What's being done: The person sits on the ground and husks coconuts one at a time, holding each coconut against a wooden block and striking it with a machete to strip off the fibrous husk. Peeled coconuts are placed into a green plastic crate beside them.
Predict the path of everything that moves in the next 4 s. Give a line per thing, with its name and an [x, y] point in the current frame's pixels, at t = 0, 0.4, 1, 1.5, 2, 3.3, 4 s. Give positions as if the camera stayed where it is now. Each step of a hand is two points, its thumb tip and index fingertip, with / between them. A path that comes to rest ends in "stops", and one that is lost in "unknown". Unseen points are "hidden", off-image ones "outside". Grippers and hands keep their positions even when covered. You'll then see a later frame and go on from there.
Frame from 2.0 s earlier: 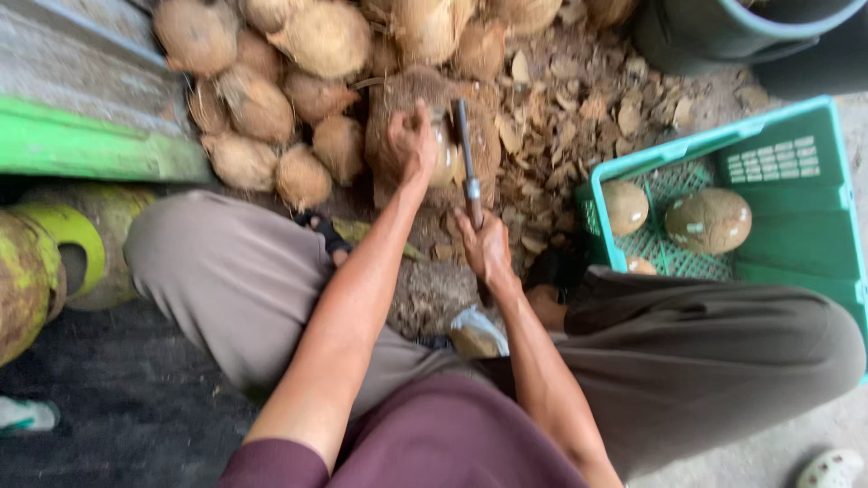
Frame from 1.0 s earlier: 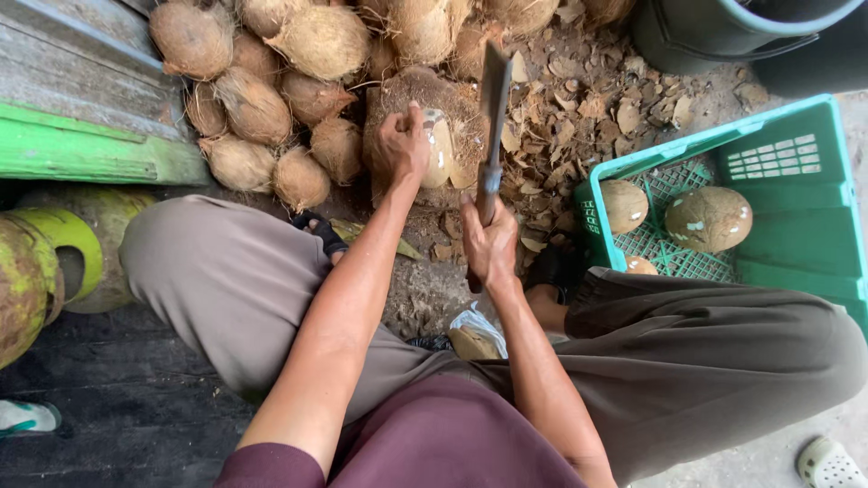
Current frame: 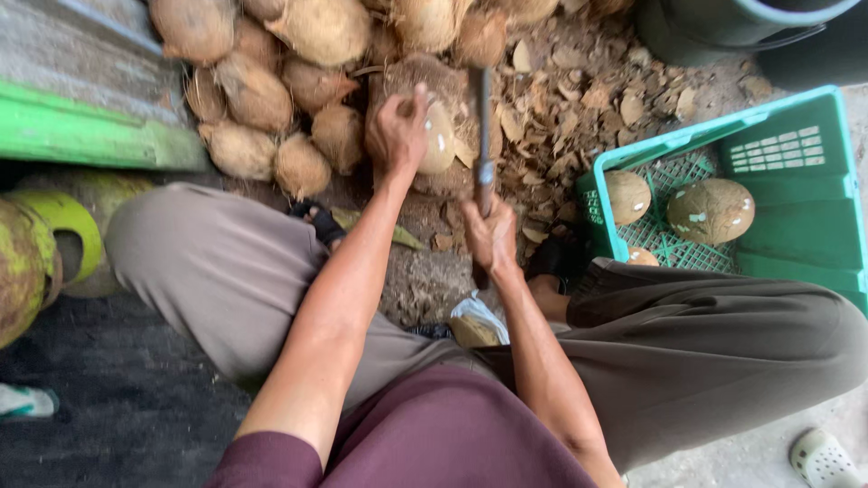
machete with wooden handle: [484, 165] [472, 178] [486, 166] [500, 158] [498, 164] [487, 165] [470, 178]
left hand: [420, 83]/[413, 107] [444, 92]/[414, 92] [426, 81]/[428, 104] [425, 87]/[423, 109] [424, 89]/[421, 104] [423, 88]/[417, 101] [414, 93]/[413, 102]

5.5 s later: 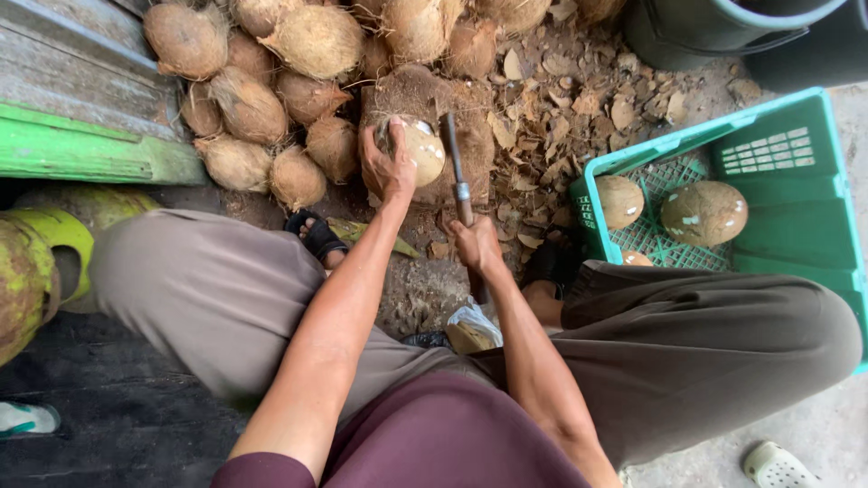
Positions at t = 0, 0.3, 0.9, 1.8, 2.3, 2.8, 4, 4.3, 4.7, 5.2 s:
machete with wooden handle: [462, 194] [486, 163] [480, 168] [489, 160] [482, 177] [466, 176] [459, 178] [479, 170] [464, 176] [463, 179]
left hand: [394, 115]/[383, 124] [394, 114]/[383, 125] [387, 107]/[361, 118] [419, 113]/[385, 107] [426, 121]/[393, 101] [409, 95]/[409, 112] [403, 100]/[404, 107] [412, 100]/[412, 110] [408, 101]/[410, 114] [408, 95]/[410, 103]
right hand: [449, 211]/[454, 226] [457, 197]/[464, 217] [454, 201]/[460, 219] [467, 187]/[476, 197] [464, 196]/[467, 204] [451, 191]/[462, 213] [450, 192]/[455, 210] [454, 189]/[458, 201] [450, 190]/[458, 199] [449, 199]/[458, 215]

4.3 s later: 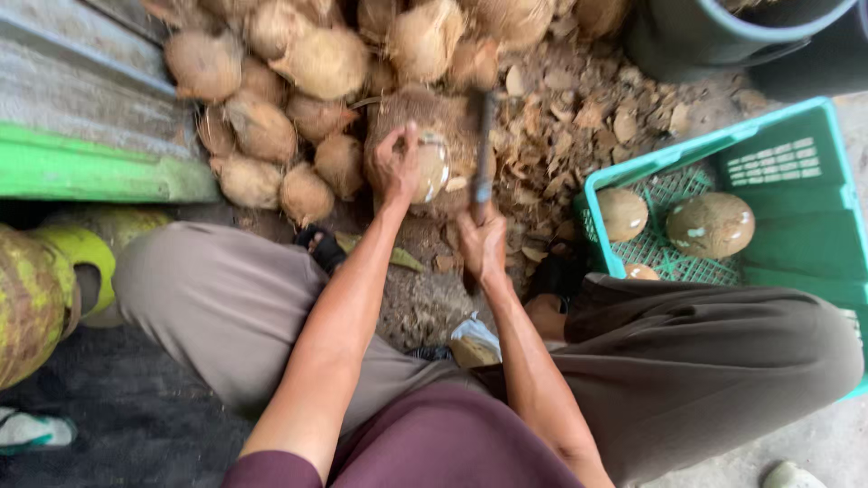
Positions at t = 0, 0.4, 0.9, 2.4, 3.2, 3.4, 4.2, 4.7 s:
machete with wooden handle: [481, 186] [467, 192] [466, 195] [465, 195] [482, 188] [469, 204] [466, 202] [457, 210]
left hand: [415, 120]/[416, 129] [412, 120]/[414, 132] [412, 115]/[414, 122] [410, 119]/[409, 135] [411, 124]/[412, 138] [410, 124]/[411, 137] [416, 113]/[413, 117] [401, 124]/[390, 124]
right hand: [457, 205]/[461, 216] [454, 206]/[462, 215] [453, 214]/[463, 230] [450, 221]/[462, 237] [462, 211]/[468, 228] [454, 221]/[461, 234] [451, 220]/[461, 239] [441, 226]/[446, 238]

